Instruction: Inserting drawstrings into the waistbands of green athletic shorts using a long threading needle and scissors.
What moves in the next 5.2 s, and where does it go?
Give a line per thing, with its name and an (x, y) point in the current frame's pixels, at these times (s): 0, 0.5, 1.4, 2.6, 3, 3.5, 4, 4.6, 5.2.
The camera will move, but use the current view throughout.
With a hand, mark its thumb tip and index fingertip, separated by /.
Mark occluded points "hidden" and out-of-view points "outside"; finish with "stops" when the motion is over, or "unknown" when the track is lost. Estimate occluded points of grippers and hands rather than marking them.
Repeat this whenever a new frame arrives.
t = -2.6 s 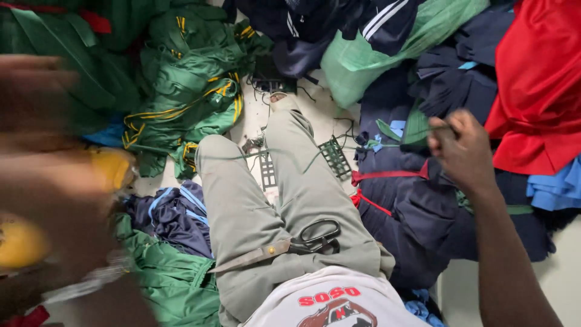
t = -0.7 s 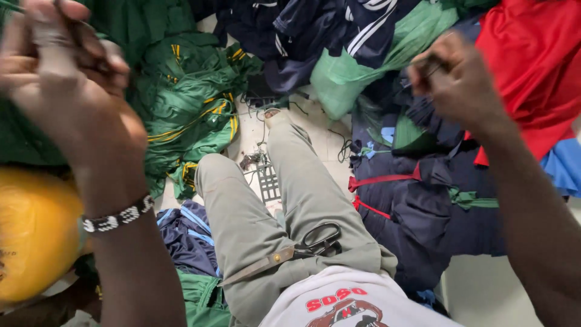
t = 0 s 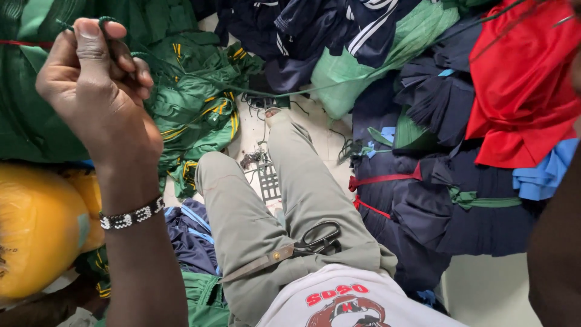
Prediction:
green drawstring cord: (277, 94) (408, 96) (220, 76) hidden hidden (257, 173) (250, 170) (262, 173) (253, 170)
long metal threading needle: hidden hidden (403, 129) hidden hidden (264, 165) (264, 167) (264, 168) (248, 164)
left hand: (84, 21)/(110, 37) (170, 37)/(186, 40) (6, 37)/(28, 38) (232, 106)/(241, 97) (281, 159)/(293, 163) (236, 172)/(252, 180) (226, 163)/(242, 172) (257, 176)/(254, 174) (253, 174)/(252, 165)

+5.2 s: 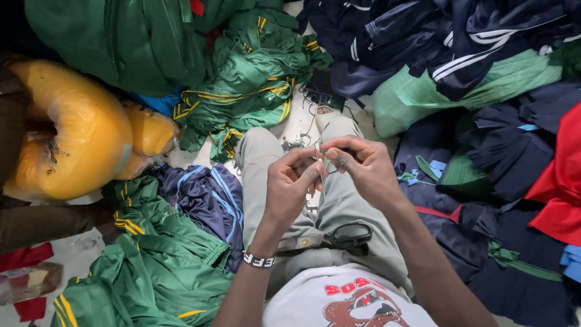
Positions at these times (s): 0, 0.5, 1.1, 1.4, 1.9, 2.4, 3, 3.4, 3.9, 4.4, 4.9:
green drawstring cord: (322, 159) (325, 165) (325, 163) (325, 163) (327, 159) (327, 166) (370, 118) (367, 121) (375, 120) (366, 116) (360, 114)
long metal threading needle: (320, 153) (325, 159) (325, 160) (325, 159) (327, 157) (330, 163) (453, 76) hidden hidden hidden hidden
left hand: (321, 163)/(322, 155) (325, 164)/(329, 162) (325, 163)/(330, 165) (325, 164)/(330, 168) (329, 165)/(333, 170) (328, 170)/(330, 169) (322, 149)/(328, 142) (354, 128)/(367, 121) (332, 134)/(339, 129) (351, 139)/(359, 123) (272, 124)/(276, 119)
right hand: (330, 152)/(324, 148) (325, 155)/(322, 153) (324, 158)/(324, 155) (327, 156)/(324, 153) (329, 156)/(324, 150) (327, 161)/(327, 158) (462, 62)/(473, 53) (332, 146)/(326, 142) (580, 115)/outside (353, 133)/(348, 136) (307, 121)/(312, 136)

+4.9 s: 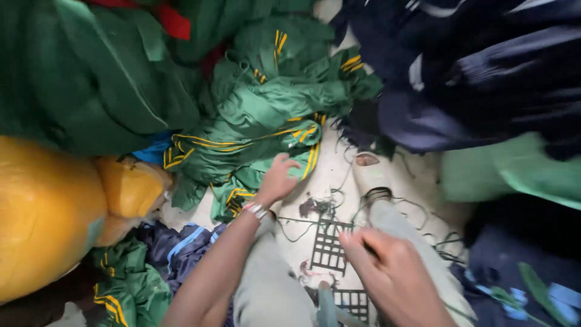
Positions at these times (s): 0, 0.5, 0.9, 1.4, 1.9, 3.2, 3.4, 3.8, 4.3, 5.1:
green shorts with yellow stripes: (281, 150) (286, 162) (272, 180) outside outside outside outside outside outside outside
green drawstring cord: (445, 250) (426, 234) outside hidden hidden hidden hidden hidden hidden hidden
long metal threading needle: hidden (331, 228) (398, 209) outside outside outside outside outside outside hidden
left hand: (293, 178)/(298, 170) (297, 164)/(294, 163) (273, 168)/(271, 150) outside outside outside outside outside outside outside
right hand: (346, 243)/(353, 265) (346, 244)/(347, 259) (409, 251)/(409, 267) outside outside outside outside outside outside outside

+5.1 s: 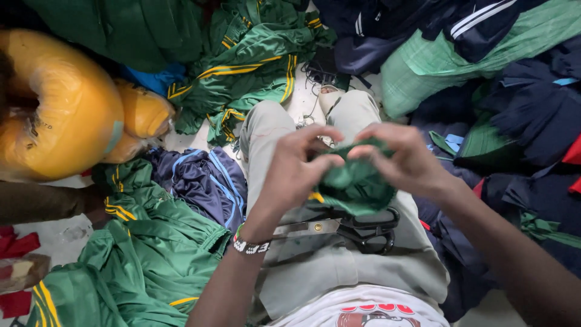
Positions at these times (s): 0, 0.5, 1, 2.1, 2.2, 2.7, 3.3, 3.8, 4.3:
green shorts with yellow stripes: (356, 180) (353, 169) (346, 164) (326, 160) (350, 160) (353, 155) (350, 146) (357, 162) (362, 158)
green drawstring cord: hidden hidden hidden (388, 173) (388, 173) (390, 172) (391, 171) (393, 196) hidden
left hand: (341, 166)/(348, 141) (334, 150)/(334, 142) (301, 167)/(315, 149) (306, 117)/(302, 137) (334, 131)/(339, 129) (353, 135)/(353, 126) (307, 143)/(323, 122) (337, 148)/(349, 131) (341, 153)/(349, 142)
right hand: (355, 155)/(355, 148) (356, 141)/(362, 143) (359, 141)/(363, 139) (432, 151)/(424, 154) (406, 153)/(403, 130) (339, 137)/(346, 108) (375, 116)/(382, 121) (343, 143)/(348, 125) (375, 128)/(385, 128)

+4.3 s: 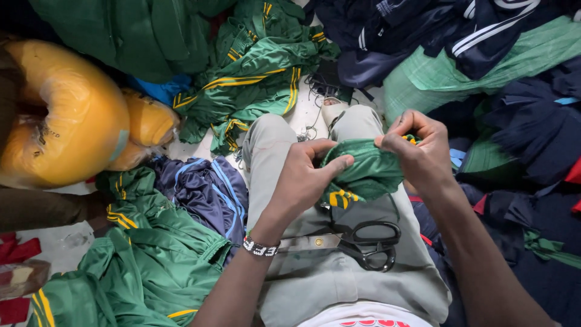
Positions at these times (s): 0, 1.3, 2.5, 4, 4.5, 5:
left hand: (343, 165)/(351, 154) (359, 158)/(343, 173) (350, 145)/(351, 150) (344, 152)/(353, 134) (350, 152)/(352, 154) (368, 152)/(350, 171)
right hand: (376, 140)/(386, 141) (385, 141)/(373, 154) (370, 157)/(367, 137) (368, 141)/(370, 126) (362, 138)/(366, 137) (423, 121)/(373, 152)

